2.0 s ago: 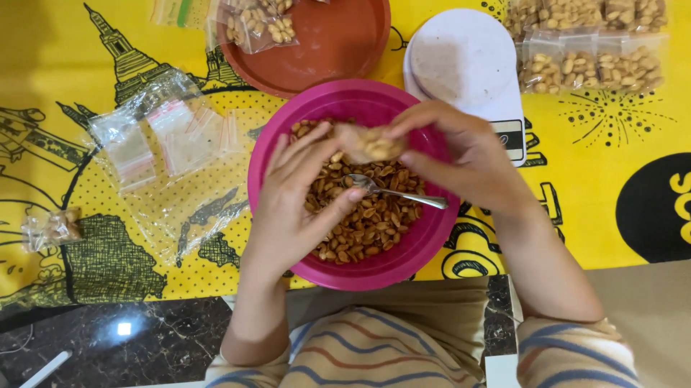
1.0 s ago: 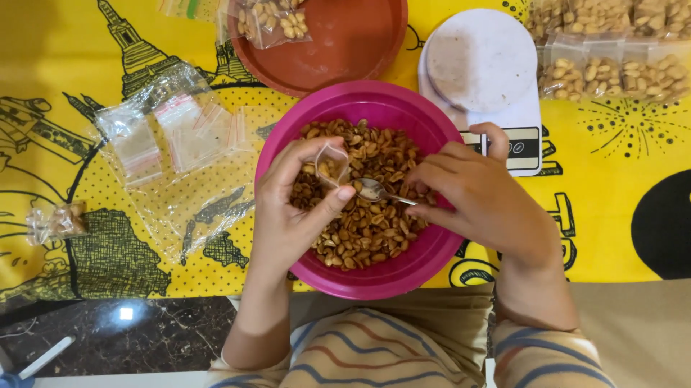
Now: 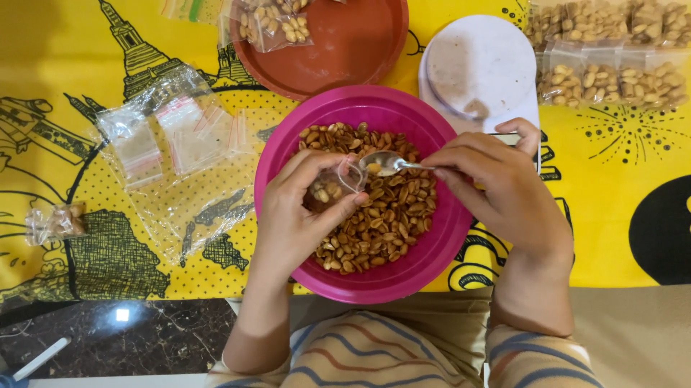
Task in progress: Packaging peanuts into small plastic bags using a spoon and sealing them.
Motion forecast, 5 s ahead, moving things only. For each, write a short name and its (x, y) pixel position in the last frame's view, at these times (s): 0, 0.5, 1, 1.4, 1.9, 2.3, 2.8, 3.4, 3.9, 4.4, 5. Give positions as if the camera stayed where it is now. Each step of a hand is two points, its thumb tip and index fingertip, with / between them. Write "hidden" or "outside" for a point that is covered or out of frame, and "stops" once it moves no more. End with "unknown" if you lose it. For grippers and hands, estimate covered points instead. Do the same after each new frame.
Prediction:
small zip bag of peanuts: (333, 185) (340, 187) (339, 185) (347, 197) (374, 192) (463, 126) (489, 86) (496, 83) (496, 83) (496, 83) (483, 87)
metal spoon: (404, 165) (388, 163) (394, 148) (392, 199) (414, 201) stops
left hand: (366, 199)/(351, 160) (373, 204)/(359, 172) (364, 202)/(350, 163) (377, 222)/(362, 178) (368, 214)/(368, 184) (370, 215)/(375, 182) stops
right hand: (436, 172)/(423, 168) (419, 172)/(413, 169) (425, 154)/(420, 153) (399, 182)/(415, 181) (395, 191)/(392, 194) (514, 101)/(511, 102) (526, 74)/(524, 71) (585, 68)/(586, 54) (589, 73)/(592, 58) (526, 94)/(535, 85) (525, 82)/(523, 80)

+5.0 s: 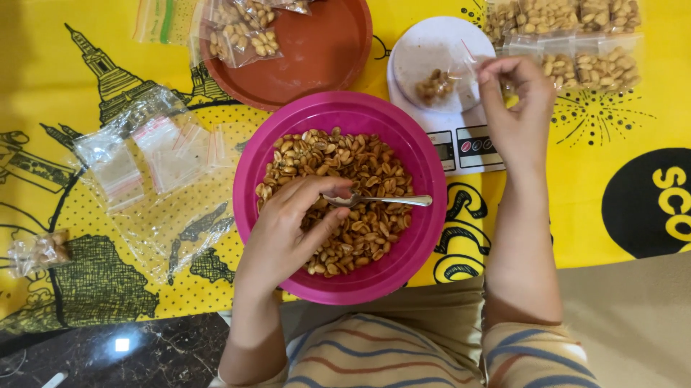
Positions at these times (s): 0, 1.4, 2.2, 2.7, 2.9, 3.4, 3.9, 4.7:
small zip bag of peanuts: (445, 83) (344, 185) (343, 187) (343, 191) (343, 192) (343, 180) (331, 181) (343, 192)
left hand: (345, 213)/(350, 185) (345, 208)/(337, 181) (344, 208)/(338, 185) (344, 206)/(342, 189) (344, 207)/(343, 190) (338, 203)/(341, 183) (336, 205)/(332, 177) (340, 209)/(340, 181)
right hand: (483, 75)/(481, 74) (360, 191)/(374, 196) (366, 181)/(360, 165) (361, 184)/(358, 174) (360, 185)/(356, 177) (387, 155)/(381, 162) (350, 206)/(349, 192) (349, 210)/(338, 176)

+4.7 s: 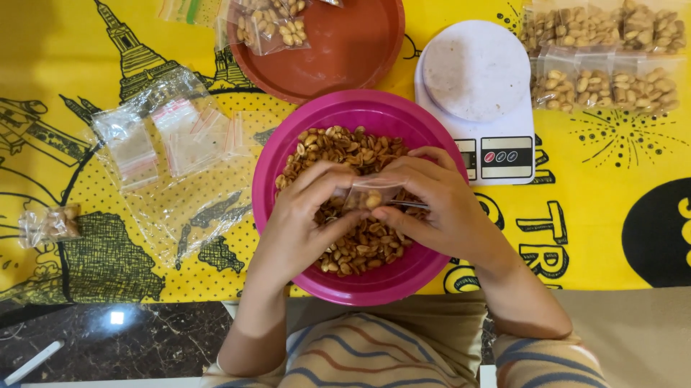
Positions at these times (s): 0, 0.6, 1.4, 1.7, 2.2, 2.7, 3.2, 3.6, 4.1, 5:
left hand: (361, 211)/(364, 183) (363, 211)/(361, 187) (360, 203)/(364, 189) (367, 205)/(373, 183) (363, 205)/(370, 190) (368, 212)/(371, 189) (366, 205)/(372, 188) (367, 205)/(369, 191) (370, 206)/(372, 190) (376, 212)/(378, 197)
right hand: (372, 214)/(364, 178) (371, 217)/(363, 180) (380, 200)/(373, 180) (381, 201)/(375, 182) (387, 189)/(382, 184) (387, 191)/(385, 185) (382, 195)/(381, 187) (389, 189)/(387, 187) (390, 187)/(388, 186) (388, 191)/(387, 193)

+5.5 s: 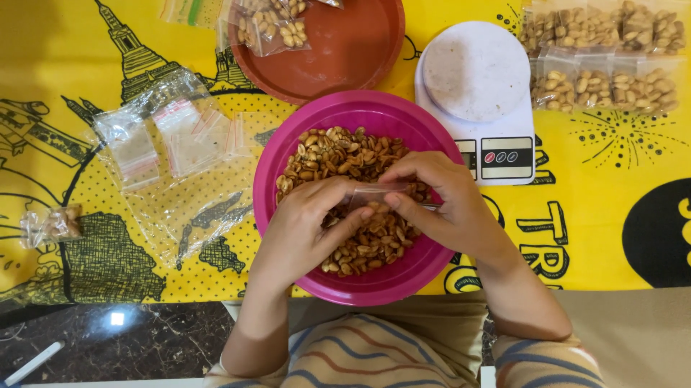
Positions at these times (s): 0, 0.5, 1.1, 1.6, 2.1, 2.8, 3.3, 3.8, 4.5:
left hand: (372, 212)/(376, 198) (372, 211)/(375, 211) (365, 211)/(363, 219) (369, 210)/(372, 214) (370, 206)/(377, 210) (363, 207)/(371, 211) (371, 207)/(376, 213) (373, 213)/(378, 206) (371, 211)/(371, 211)
right hand: (383, 193)/(380, 183) (377, 209)/(379, 204) (377, 204)/(373, 201) (381, 202)/(376, 204) (379, 204)/(378, 206) (383, 197)/(393, 199) (380, 205)/(378, 201) (378, 209)/(375, 209) (377, 211)/(373, 210)

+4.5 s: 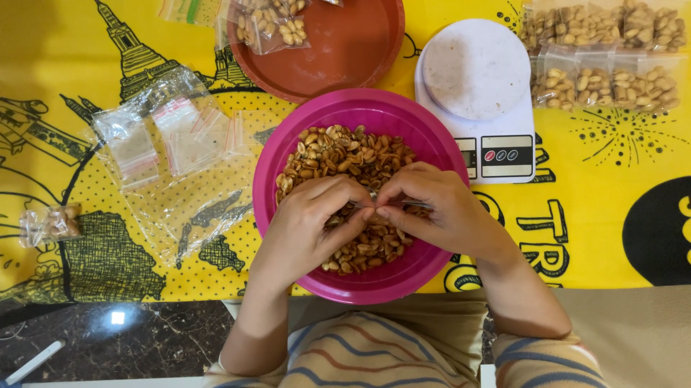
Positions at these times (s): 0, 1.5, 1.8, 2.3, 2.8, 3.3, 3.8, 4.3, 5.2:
small zip bag of peanuts: (373, 207) (377, 212) (378, 213) (379, 214) (379, 216) (380, 217) (381, 217) (383, 220) (369, 183)
left hand: (371, 210)/(371, 210) (374, 216)/(378, 212) (376, 216)/(378, 216) (376, 215)/(379, 216) (374, 217)/(375, 217) (375, 217)/(376, 219) (376, 218)/(376, 218) (377, 221)/(377, 220) (358, 205)/(358, 173)
right hand: (377, 210)/(373, 208) (378, 207)/(377, 195) (383, 203)/(376, 200) (382, 203)/(378, 202) (381, 204)/(377, 199) (381, 203)/(379, 200) (381, 205)/(378, 201) (381, 205)/(379, 201) (396, 179)/(390, 148)

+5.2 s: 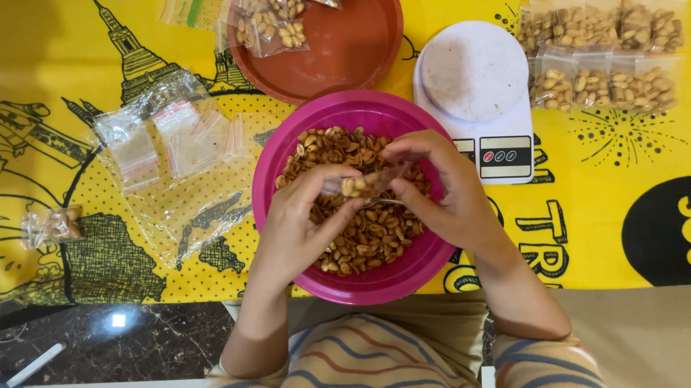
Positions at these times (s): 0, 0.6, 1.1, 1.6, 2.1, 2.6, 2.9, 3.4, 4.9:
small zip bag of peanuts: (367, 183) (376, 193) (372, 194) (372, 187) (375, 190) (384, 189) (382, 187) (571, 98) (643, 81)
left hand: (356, 205)/(356, 174) (360, 206)/(364, 184) (365, 206)/(364, 185) (359, 201)/(361, 183) (365, 202)/(362, 176) (359, 208)/(359, 186) (360, 209)/(360, 185) (359, 202)/(361, 175) (360, 203)/(366, 184)
right hand: (394, 179)/(387, 149) (376, 204)/(369, 178) (381, 199)/(371, 188) (378, 201)/(373, 169) (376, 209)/(369, 167) (386, 206)/(384, 154) (381, 200)/(377, 180) (579, 88)/(613, 60) (618, 81)/(646, 61)

